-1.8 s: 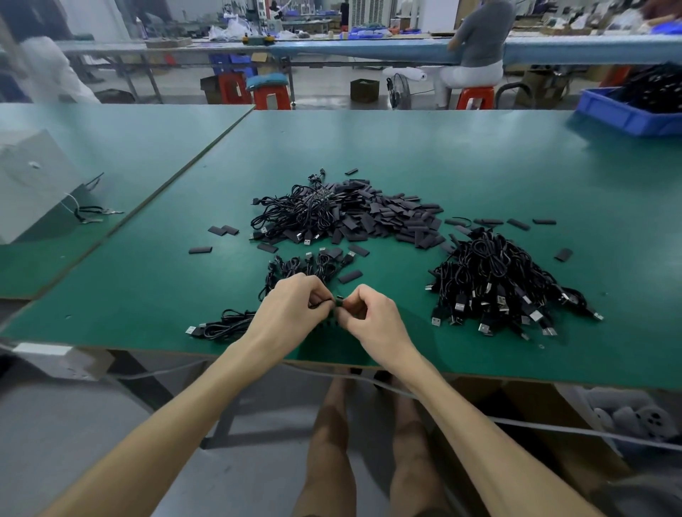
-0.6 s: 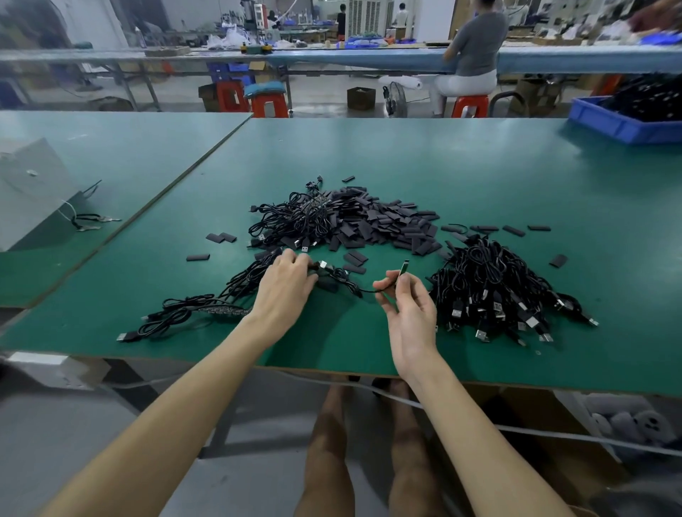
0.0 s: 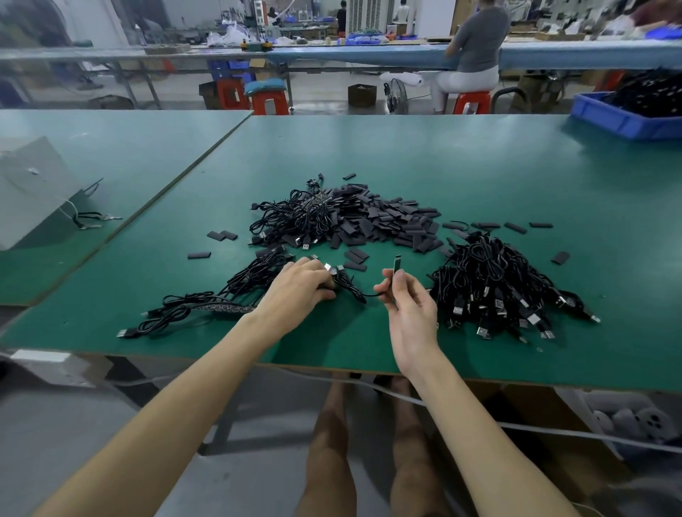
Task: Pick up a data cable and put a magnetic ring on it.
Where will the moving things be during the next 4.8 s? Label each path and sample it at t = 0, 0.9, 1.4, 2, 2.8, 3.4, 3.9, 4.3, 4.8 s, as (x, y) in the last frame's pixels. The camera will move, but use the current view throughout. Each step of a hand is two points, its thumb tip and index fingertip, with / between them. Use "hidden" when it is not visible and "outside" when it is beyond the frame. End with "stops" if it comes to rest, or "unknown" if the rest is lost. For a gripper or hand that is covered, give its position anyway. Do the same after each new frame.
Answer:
flat black magnetic ring sleeve: (335, 280) (331, 279) (332, 283) (332, 283) (325, 292) (335, 301) (336, 300) (333, 308) (331, 310)
left hand: (335, 290)/(332, 284) (338, 276)/(334, 277) (337, 279)/(337, 281) (335, 280)/(335, 282) (332, 302)/(335, 287) (341, 302)/(347, 293) (331, 300)/(336, 301) (329, 311)/(333, 309) (331, 310)/(332, 318)
right hand: (396, 276)/(383, 276) (359, 286)/(362, 294) (360, 285)/(364, 297) (360, 285)/(364, 298) (352, 291)/(353, 305) (347, 296)/(347, 306) (347, 298)/(347, 294) (343, 303)/(342, 303) (342, 301)/(342, 305)

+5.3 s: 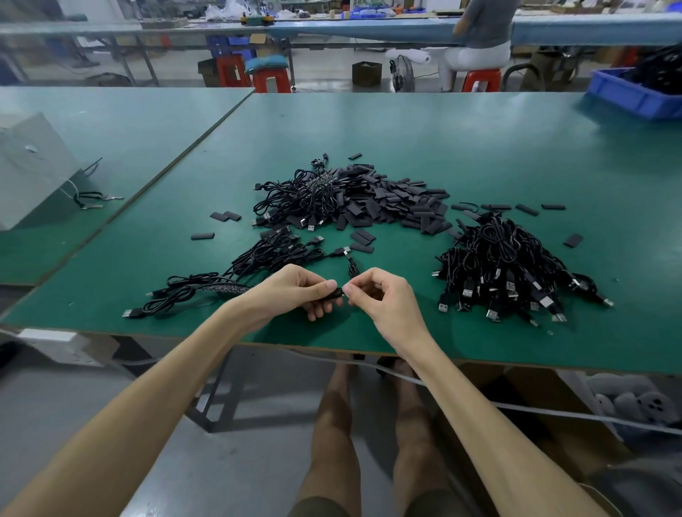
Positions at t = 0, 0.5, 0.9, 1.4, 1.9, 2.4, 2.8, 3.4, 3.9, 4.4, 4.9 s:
coiled black USB cable: (353, 268) (354, 267) (354, 269) (355, 269) (358, 272) (359, 272) (363, 268) (364, 269) (363, 269) (362, 279) (362, 282)
left hand: (337, 281)/(341, 300) (334, 290)/(338, 302) (331, 295)/(336, 301) (329, 293)/(339, 295) (322, 296)/(342, 294) (328, 290)/(342, 296) (328, 297)/(341, 304) (328, 289)/(343, 294) (327, 289)/(343, 293) (321, 287)/(342, 285) (322, 290)/(341, 287)
right hand: (346, 287)/(348, 291) (339, 298)/(343, 296) (334, 305)/(350, 300) (334, 303)/(350, 300) (339, 303)/(355, 300) (342, 297)/(356, 296) (336, 305)/(350, 302) (343, 294)/(354, 294) (342, 293)/(353, 294) (347, 283)/(348, 283) (344, 286)/(347, 288)

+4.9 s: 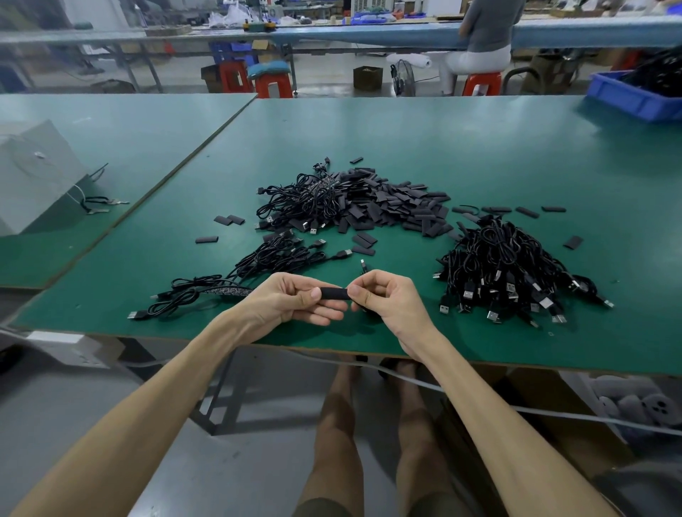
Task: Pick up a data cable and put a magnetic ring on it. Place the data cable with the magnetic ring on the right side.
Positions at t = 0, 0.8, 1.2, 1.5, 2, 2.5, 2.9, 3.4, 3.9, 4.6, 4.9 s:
bunch of black cables on a circuit board strip: (243, 274) (243, 274) (243, 274) (243, 274) (243, 274) (243, 274) (243, 274) (243, 274) (273, 259) (308, 265) (308, 266)
coiled black USB cable: (364, 284) (363, 283) (362, 283) (362, 286) (368, 290) (386, 255) (506, 229) (502, 244) hidden hidden hidden
flat black magnetic ring sleeve: (335, 293) (341, 300) (342, 303) (346, 297) (368, 258) hidden hidden hidden hidden hidden hidden
left hand: (325, 292)/(343, 289) (334, 300)/(328, 302) (335, 303)/(331, 306) (336, 294)/(333, 301) (334, 262)/(343, 262) (379, 261)/(378, 253) (510, 232)/(492, 227) (490, 230)/(467, 237) (282, 317)/(290, 264) (348, 290)/(349, 289) (344, 290)/(343, 294)
right hand: (346, 288)/(349, 290) (335, 309)/(348, 302) (336, 310)/(347, 306) (335, 303)/(345, 298) (370, 270)/(364, 286) (403, 266)/(389, 262) (381, 277)/(375, 271) (386, 274)/(372, 274) (375, 282)/(365, 278) (353, 291)/(355, 283) (348, 293)/(356, 293)

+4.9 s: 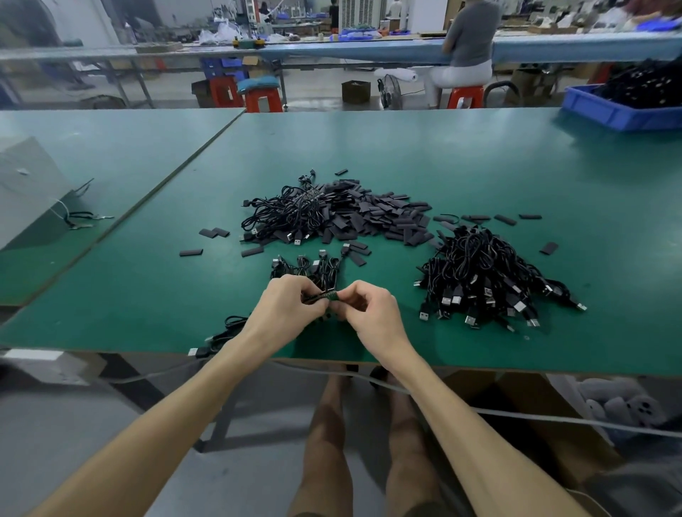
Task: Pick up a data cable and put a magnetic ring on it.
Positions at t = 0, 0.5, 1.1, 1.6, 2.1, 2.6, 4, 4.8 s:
bunch of black cables on a circuit board strip: (290, 277) (259, 275) (237, 290) stops
coiled black USB cable: (330, 279) (351, 265) (346, 298) stops
flat black magnetic ring sleeve: (356, 259) (356, 259) (356, 259) (369, 256) (348, 266) (342, 274) (333, 287) (336, 298)
left hand: (325, 300)/(323, 305) (269, 287)/(266, 290) (348, 256)/(351, 252) (359, 262)/(354, 256) (337, 272)/(343, 267) (340, 278)/(344, 273) (332, 290)/(339, 289) (336, 304)/(343, 305)
right hand: (328, 304)/(335, 303) (367, 278)/(367, 275) (368, 274)/(351, 276) (370, 273)/(359, 277) (370, 273)/(369, 280) (364, 275)/(365, 285) (345, 293)/(345, 289) (343, 301)/(345, 300)

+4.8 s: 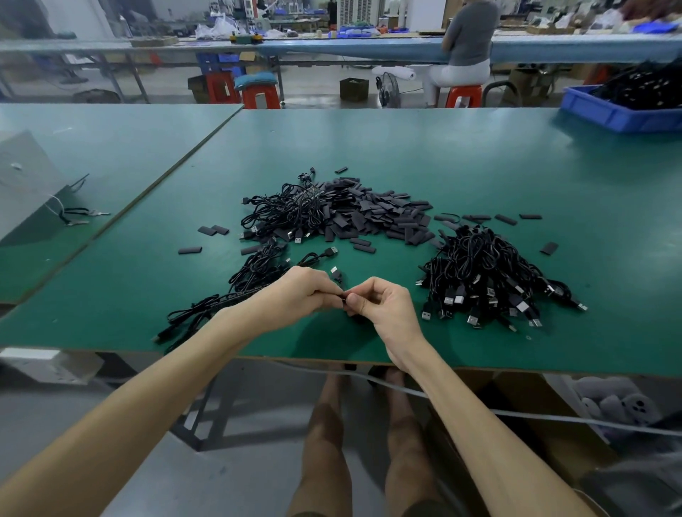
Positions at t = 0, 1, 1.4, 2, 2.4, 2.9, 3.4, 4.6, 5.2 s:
coiled black USB cable: (345, 296) (342, 290) (347, 290) (347, 290) (346, 292) (351, 309) stops
left hand: (338, 302)/(345, 303) (335, 307)/(346, 306) (336, 304)/(345, 297) (337, 299)/(342, 297) (340, 303)/(346, 296) (333, 297)/(341, 291) (333, 295)/(340, 298) (335, 305)/(343, 299) (324, 295)/(341, 294)
right hand: (345, 300)/(347, 298) (337, 307)/(353, 305) (340, 298)/(354, 303) (341, 299)/(356, 303) (339, 302)/(355, 304) (344, 299)/(352, 298) (345, 296)/(352, 297) (340, 304)/(352, 303) (352, 299)/(362, 299)

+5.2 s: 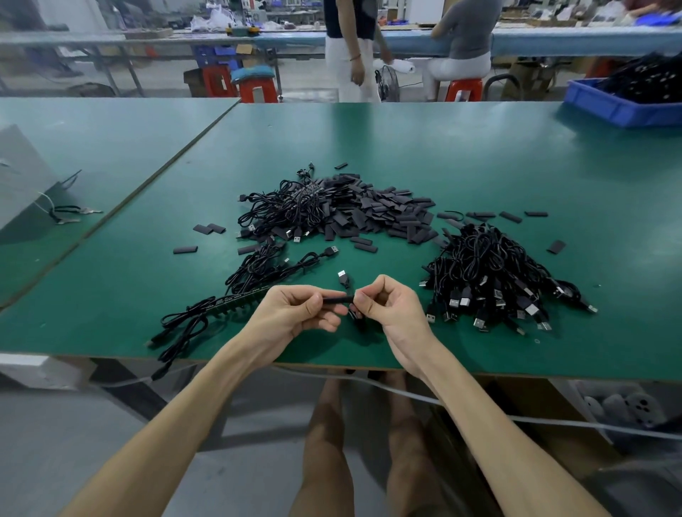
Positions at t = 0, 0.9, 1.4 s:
coiled black USB cable: (356, 313) (355, 295) (366, 235)
flat black magnetic ring sleeve: (337, 301) (379, 261) hidden
left hand: (324, 297)/(341, 295) (354, 306)/(357, 279) (370, 246)/(368, 237)
right hand: (353, 301)/(363, 300) (362, 279)/(354, 290) (380, 268)/(363, 275)

